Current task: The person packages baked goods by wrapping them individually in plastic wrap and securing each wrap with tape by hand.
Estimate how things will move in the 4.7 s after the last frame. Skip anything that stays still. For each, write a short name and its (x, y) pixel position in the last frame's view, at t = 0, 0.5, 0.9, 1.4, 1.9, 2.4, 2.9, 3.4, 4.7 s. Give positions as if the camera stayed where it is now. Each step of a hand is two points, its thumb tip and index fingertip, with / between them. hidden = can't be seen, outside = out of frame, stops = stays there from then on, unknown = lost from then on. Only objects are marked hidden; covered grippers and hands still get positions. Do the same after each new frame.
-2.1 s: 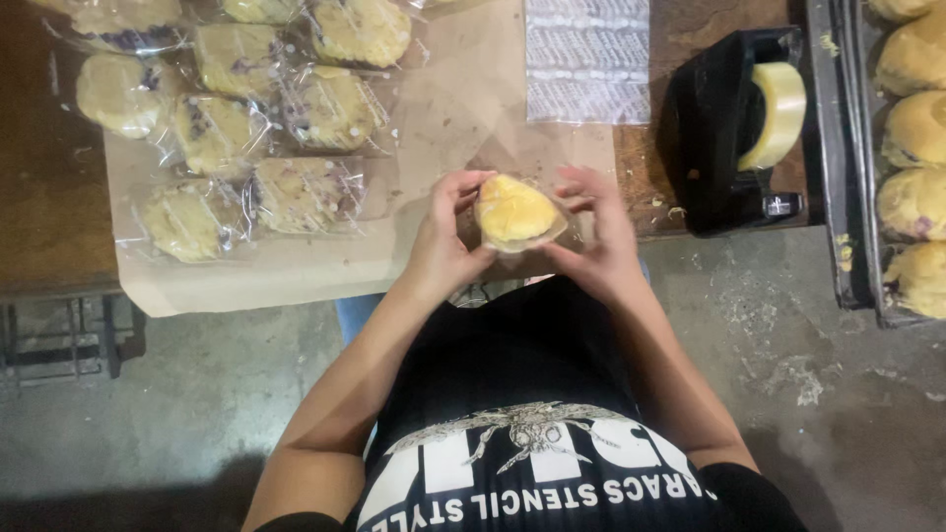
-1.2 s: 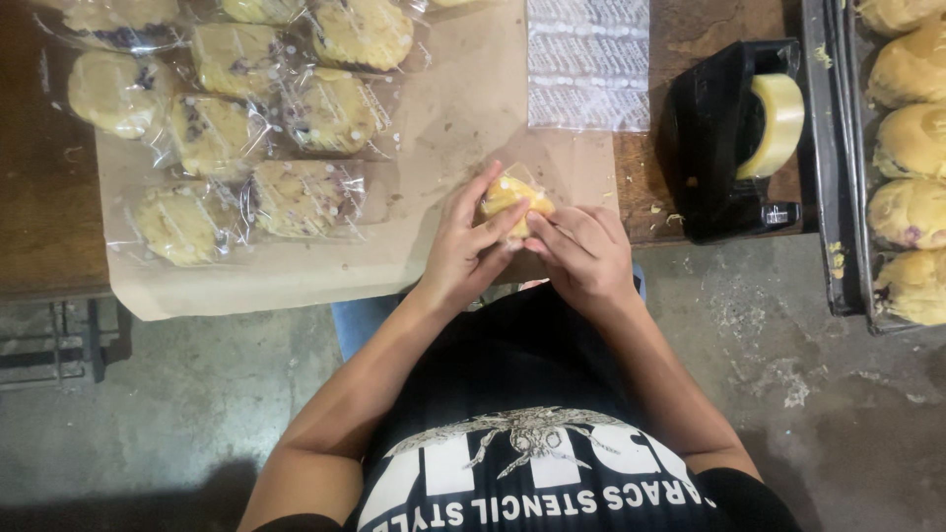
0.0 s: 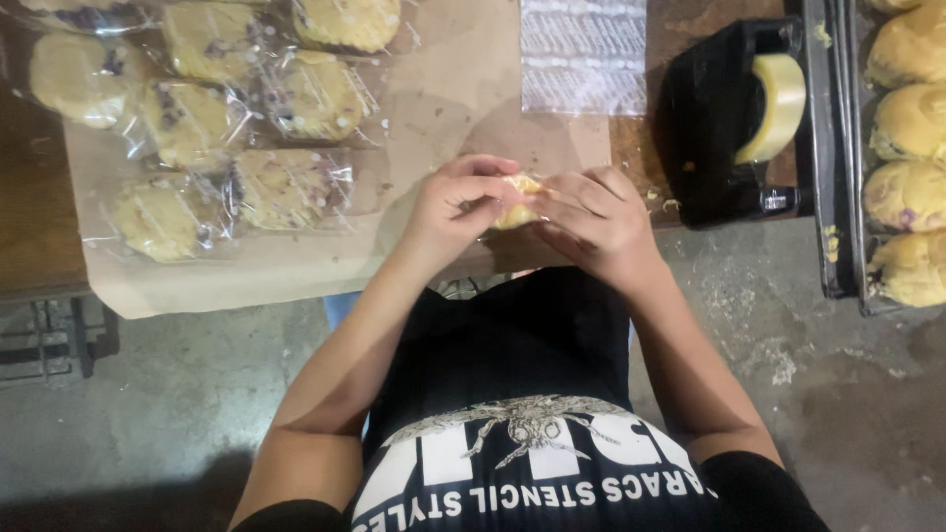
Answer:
yellow bun in clear plastic wrap: (516, 202) (524, 193) (526, 193) (528, 187) (521, 192) (525, 183) (498, 194) (522, 216) (498, 208)
left hand: (504, 202)/(520, 193) (499, 228)/(524, 199) (503, 227)/(528, 201) (506, 220)/(529, 205) (509, 227)/(524, 208) (506, 213)/(524, 165) (509, 222)/(490, 164) (489, 247)/(502, 193) (487, 241)/(482, 198)
right hand: (536, 228)/(533, 199) (768, 177)/(779, 167) (800, 202)/(784, 180) (665, 242)/(653, 249) (533, 210)/(540, 168) (533, 210)/(542, 148) (519, 222)/(514, 145) (559, 178)/(558, 168) (520, 246)/(533, 207)

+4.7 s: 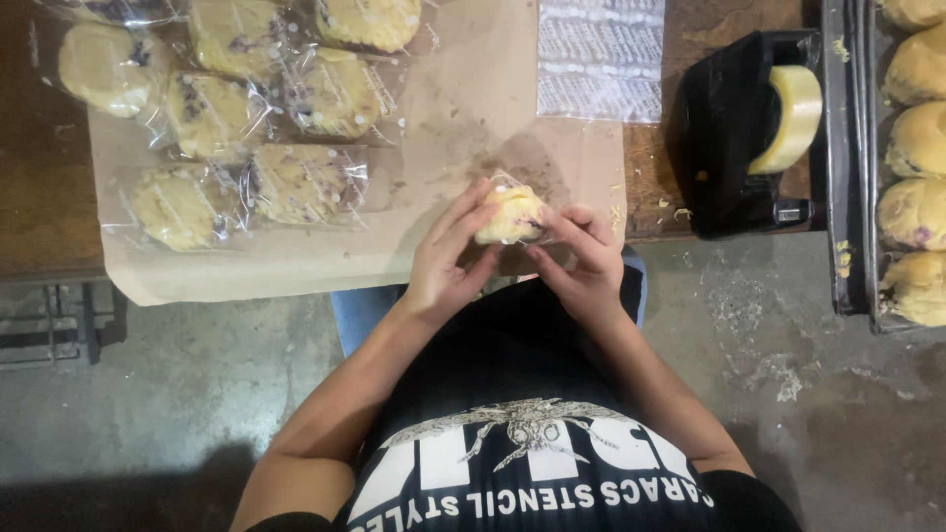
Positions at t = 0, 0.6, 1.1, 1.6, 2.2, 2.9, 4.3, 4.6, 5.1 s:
yellow bun in clear plastic wrap: (510, 213) (516, 227) (504, 237) (515, 225) (528, 200) (524, 201) hidden hidden hidden
left hand: (499, 245)/(495, 203) (509, 242)/(516, 226) (491, 227)/(503, 215) (497, 251)/(513, 221) (508, 227)/(518, 206) (501, 228)/(520, 216) outside outside outside
right hand: (531, 251)/(544, 212) (528, 234)/(542, 220) (529, 239)/(520, 219) (767, 194)/(753, 187) (788, 242)/(788, 237) (550, 230)/(537, 217) (621, 244)/(621, 218) (634, 250)/(622, 235) (610, 259)/(598, 239)

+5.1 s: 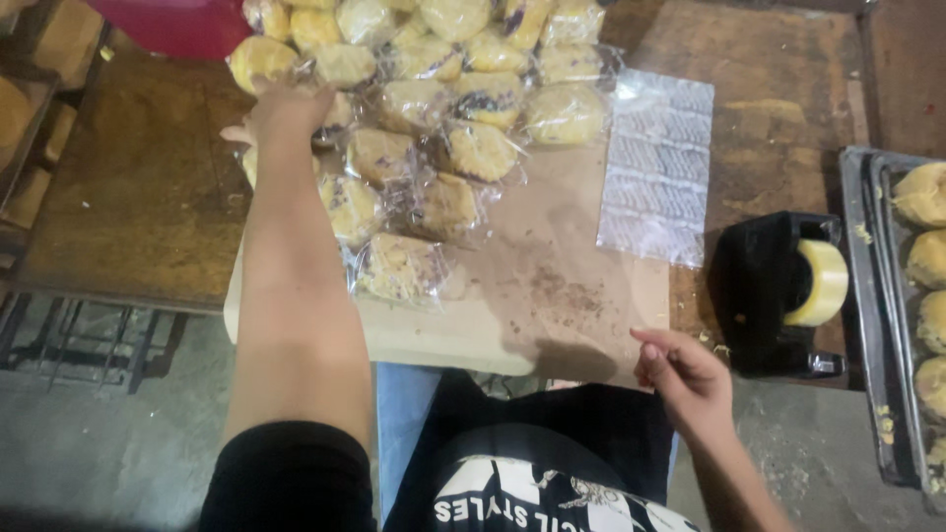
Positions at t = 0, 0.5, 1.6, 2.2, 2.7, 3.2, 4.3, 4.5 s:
yellow bun in clear plastic wrap: (328, 115) (332, 120) (572, 303) (575, 310) (565, 299) (558, 302) (590, 306) (588, 305)
left hand: (342, 93)/(251, 70) (350, 105)/(327, 102) (550, 328)/(535, 302) (544, 327)/(541, 305) (556, 330)/(573, 303) (554, 312)/(553, 260) (541, 330)/(581, 308) (543, 327)/(579, 309)
right hand: (648, 356)/(638, 337) (661, 354)/(651, 342) (580, 337)/(618, 301) (642, 270)/(643, 265) (575, 337)/(584, 313) (574, 311)/(584, 281) (814, 326)/(797, 315) (794, 360)/(784, 365)

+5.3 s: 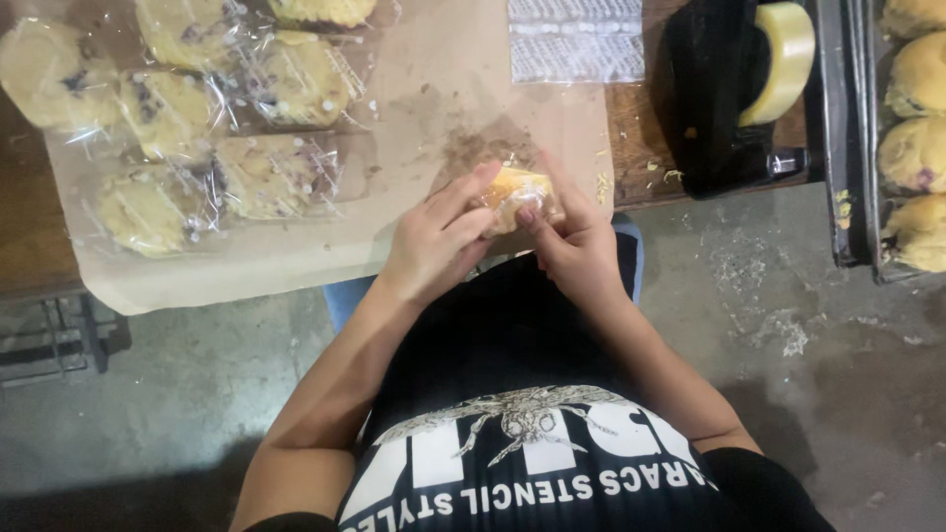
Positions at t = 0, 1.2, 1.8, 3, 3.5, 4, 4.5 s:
yellow bun in clear plastic wrap: (516, 198) (480, 210) (483, 209) (480, 209) (503, 205) (524, 195) (521, 184)
left hand: (493, 233)/(501, 213) (463, 239)/(471, 181) (475, 241)/(468, 184) (472, 216)/(468, 181) (473, 213)/(487, 202) (499, 226)/(517, 210) (498, 211)/(515, 198)
right hand: (521, 215)/(538, 164) (521, 207)/(513, 152) (498, 261)/(511, 235) (504, 217)/(513, 193) (569, 223)/(572, 205) (782, 120)/(754, 134) (765, 206)/(741, 220)

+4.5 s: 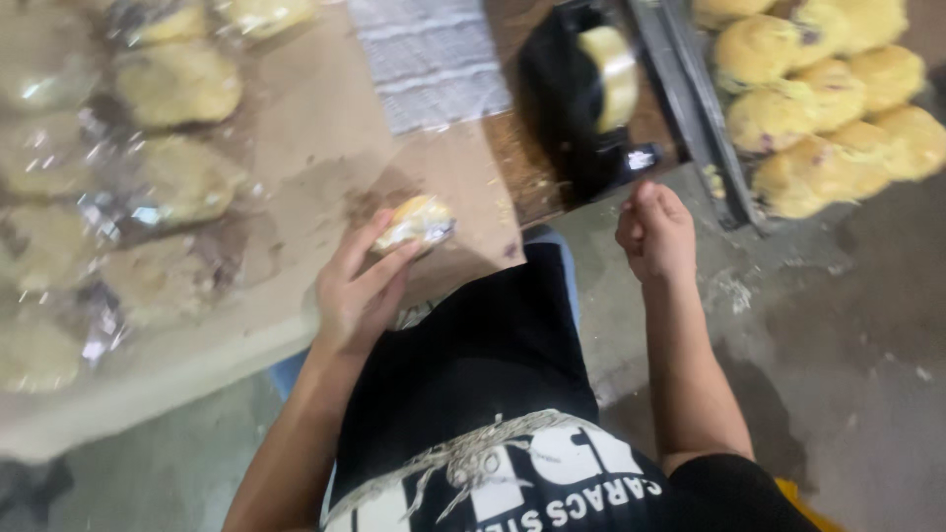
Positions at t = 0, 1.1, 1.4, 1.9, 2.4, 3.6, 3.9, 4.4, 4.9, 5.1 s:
yellow bun in clear plastic wrap: (417, 225) (419, 245) (350, 163) hidden hidden hidden hidden hidden hidden hidden
yellow bun in clear plastic wrap: (33, 355) (33, 355) (33, 355) (46, 337) (348, 241) (391, 245) (382, 245) stops
left hand: (403, 254)/(413, 240) (407, 291)/(403, 237) (309, 278)/(268, 224) (99, 367)/(40, 277) (356, 232)/(318, 191) (394, 268)/(351, 255) (391, 272)/(356, 238) (390, 257)/(386, 239) (374, 244)/(375, 228) (383, 269)/(388, 242)
right hand: (650, 187)/(634, 204) (444, 263)/(444, 196) (366, 116)/(342, 94) (358, 226)/(325, 203) (386, 333)/(387, 227) (448, 249)/(461, 210) (424, 259)/(422, 221) (412, 258)/(400, 239) (408, 258)/(392, 241) (438, 246)/(438, 228)

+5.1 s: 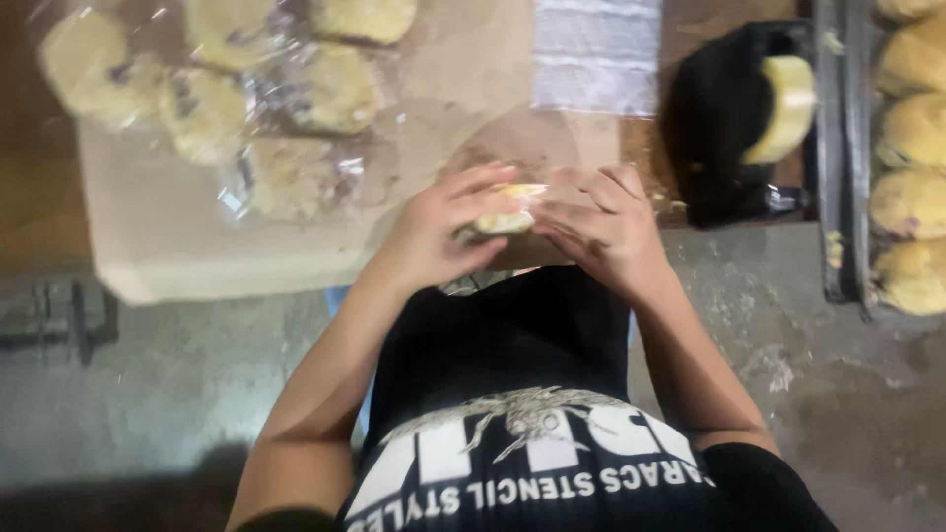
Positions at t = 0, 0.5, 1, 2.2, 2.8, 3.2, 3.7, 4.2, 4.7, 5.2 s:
yellow bun in clear plastic wrap: (507, 210) (527, 205) (522, 199) (510, 212) (501, 232) (495, 214) (502, 223) (503, 208) (502, 206) (487, 212)
left hand: (490, 235)/(509, 210) (498, 233)/(513, 216) (498, 223)/(505, 216) (513, 252)/(498, 180) (481, 245)/(489, 192) (484, 234)/(477, 189) (487, 248)/(479, 200) (481, 244)/(487, 208) (488, 212)/(495, 187) (479, 194)/(488, 187)
right hand: (549, 229)/(559, 212) (770, 155)/(747, 170) (734, 229)/(718, 250) (520, 231)/(539, 171) (510, 238)/(496, 200) (534, 258)/(529, 230) (566, 186)/(565, 177) (525, 245)/(523, 212) (513, 208)/(528, 177) (508, 237)/(501, 205)

